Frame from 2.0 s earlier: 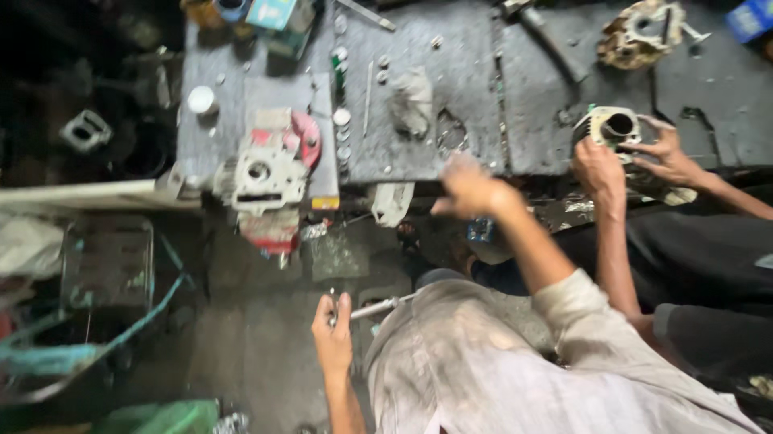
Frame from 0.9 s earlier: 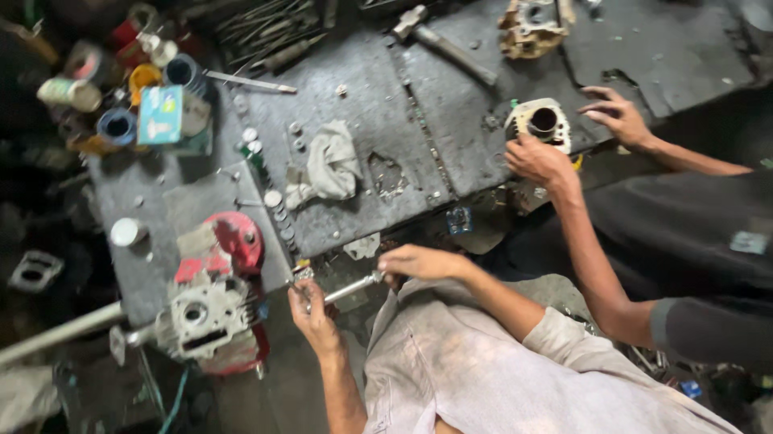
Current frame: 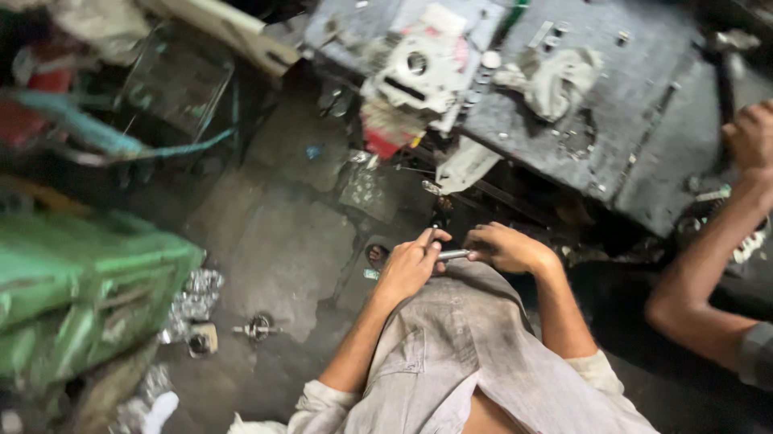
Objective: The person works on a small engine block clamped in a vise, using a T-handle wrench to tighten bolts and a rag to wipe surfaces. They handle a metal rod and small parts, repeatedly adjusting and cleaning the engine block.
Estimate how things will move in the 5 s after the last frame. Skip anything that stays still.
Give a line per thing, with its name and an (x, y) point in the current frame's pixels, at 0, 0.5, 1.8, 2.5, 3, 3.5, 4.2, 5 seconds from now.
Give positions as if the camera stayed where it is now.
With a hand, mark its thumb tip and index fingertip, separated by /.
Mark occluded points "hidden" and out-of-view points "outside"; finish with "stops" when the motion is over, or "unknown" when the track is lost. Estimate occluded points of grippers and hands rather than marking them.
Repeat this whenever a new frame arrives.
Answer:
steel T-handle wrench: (449, 254) (396, 274) (306, 292) (391, 379) outside outside outside outside
left hand: (435, 244)/(443, 238) (381, 274)/(390, 275) (317, 289)/(314, 292) (395, 368)/(385, 368) outside outside outside outside
right hand: (470, 259)/(469, 249) (417, 270)/(416, 260) (263, 251)/(252, 250) (393, 386)/(389, 391) outside outside outside outside

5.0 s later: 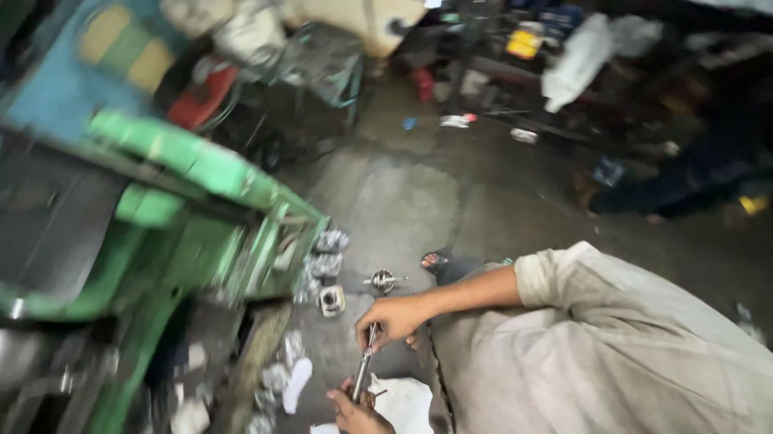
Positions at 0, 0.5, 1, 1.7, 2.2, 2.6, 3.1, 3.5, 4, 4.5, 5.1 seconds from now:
steel T-handle wrench: (362, 371) (385, 228) (545, 126) (670, 35) outside outside outside outside (694, 30) (653, 81) (591, 135)
left hand: (328, 392)/(350, 382) (390, 241)/(397, 229) (557, 142)/(556, 139) (674, 44)/(674, 46) outside/(702, 0) outside/(706, 3) outside outside (682, 26)/(678, 43) (640, 73)/(640, 87) (592, 109)/(594, 119)
right hand: (376, 355)/(364, 349) (467, 215)/(462, 212) (645, 165)/(642, 162) (716, 85)/(720, 80) (753, 26)/(755, 20) outside outside outside (716, 7)/(713, 20) (674, 68)/(667, 74) (595, 142)/(584, 145)

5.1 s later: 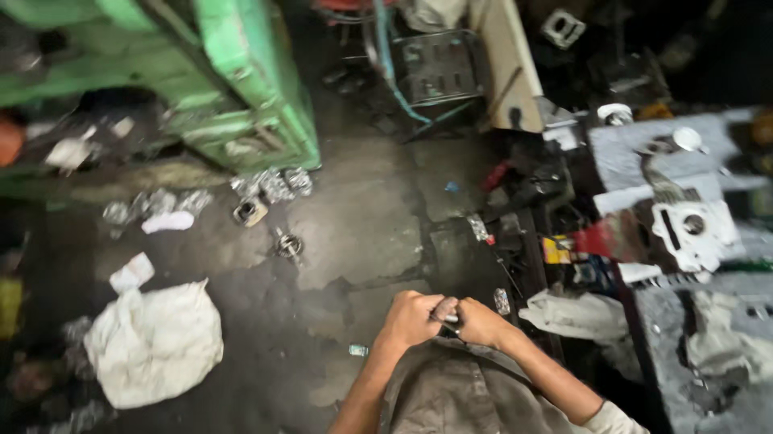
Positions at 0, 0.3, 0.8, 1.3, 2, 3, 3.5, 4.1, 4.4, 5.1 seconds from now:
steel T-handle wrench: (447, 318) (449, 306) (479, 259) (470, 243) (436, 288) (264, 187) (184, 200) (179, 238) (157, 289) hidden
left hand: (453, 303)/(449, 311) (443, 299)/(440, 300) (479, 257)/(475, 254) (444, 246)/(461, 243) (441, 299)/(442, 289) (232, 203)/(247, 187) (205, 202)/(194, 192) (194, 212)/(189, 219) (165, 286)/(175, 271) (158, 320)/(176, 328)
right hand: (456, 328)/(451, 318) (458, 312)/(446, 308) (482, 268)/(475, 267) (490, 220)/(485, 222) (416, 245)/(420, 250) (261, 147)/(271, 160) (235, 122)/(237, 132) (234, 107)/(239, 117) (191, 176)/(202, 180) (112, 262)/(119, 263)

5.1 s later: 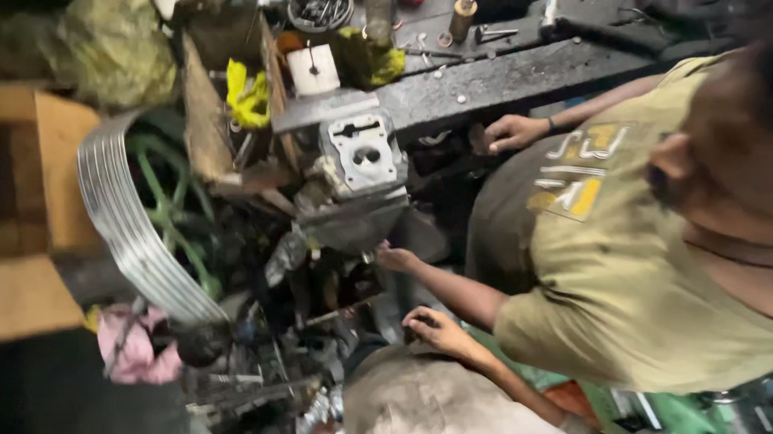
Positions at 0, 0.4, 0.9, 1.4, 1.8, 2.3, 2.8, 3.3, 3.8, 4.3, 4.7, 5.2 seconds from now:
left hand: (344, 377)/(329, 389) (334, 379)/(322, 391) (338, 361)/(329, 371) (321, 360)/(315, 377) (339, 356)/(335, 370) (352, 348)/(352, 359) (346, 362)/(350, 370) (350, 384)/(351, 386) (388, 370)/(402, 387) (412, 390)/(432, 397) (444, 342)/(451, 339) (421, 392)/(426, 389)
right hand: (411, 327)/(408, 330) (422, 298)/(416, 297) (418, 339)/(410, 331) (400, 329)/(393, 320) (407, 330)/(398, 318) (421, 340)/(400, 317) (438, 320)/(419, 307) (436, 308)/(420, 301) (356, 240)/(332, 231) (268, 134)/(266, 125) (287, 313)/(278, 317) (292, 288)/(288, 282)

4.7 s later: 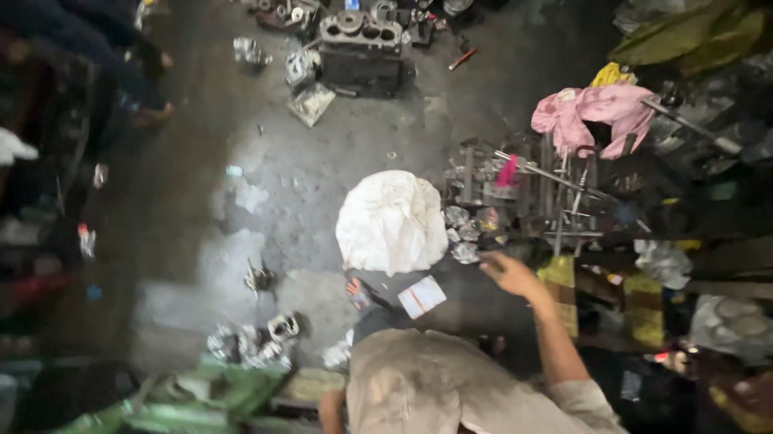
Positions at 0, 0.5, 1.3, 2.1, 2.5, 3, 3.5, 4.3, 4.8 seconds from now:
steel T-handle wrench: hidden hidden hidden hidden (407, 116) (449, 140) (444, 118) (493, 156) (479, 201)
red-handled pliers: hidden hidden outside outside outside outside outside (529, 101) (506, 173)
left hand: (350, 369)/(346, 374) (334, 316)/(332, 318) (324, 156)/(319, 169) (369, 91)/(366, 104) (406, 104)/(403, 118) (454, 129)/(447, 133) (450, 121)/(441, 125) (500, 150)/(493, 159) (486, 199)/(486, 212)
right hand: (481, 264)/(482, 253) (498, 283)/(505, 281) (426, 143)/(424, 140) (434, 11)/(441, 14) (473, 31)/(476, 34) outside outside (532, 100)/(508, 108) (521, 151)/(492, 168)

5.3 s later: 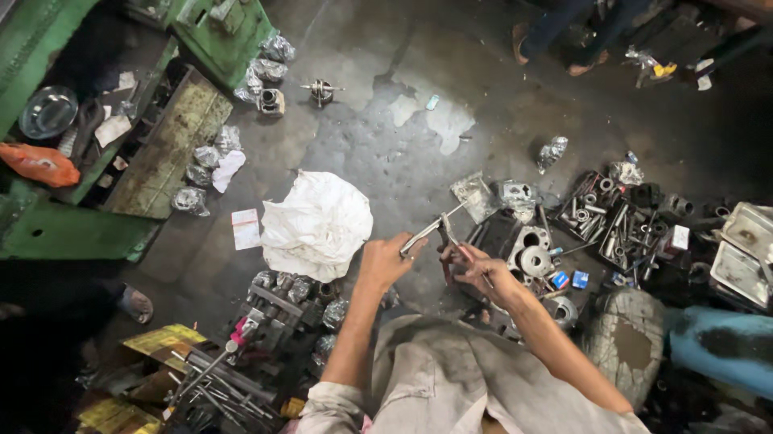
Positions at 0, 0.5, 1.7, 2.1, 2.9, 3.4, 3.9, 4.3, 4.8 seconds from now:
steel T-handle wrench: (420, 236) (394, 175) outside outside outside outside outside outside outside
red-handled pliers: (455, 245) (420, 209) outside outside outside outside outside outside outside
left hand: (423, 240)/(411, 238) (390, 184)/(382, 180) outside outside outside outside outside outside outside
right hand: (472, 272)/(448, 250) (427, 222)/(402, 224) outside outside outside outside outside outside outside

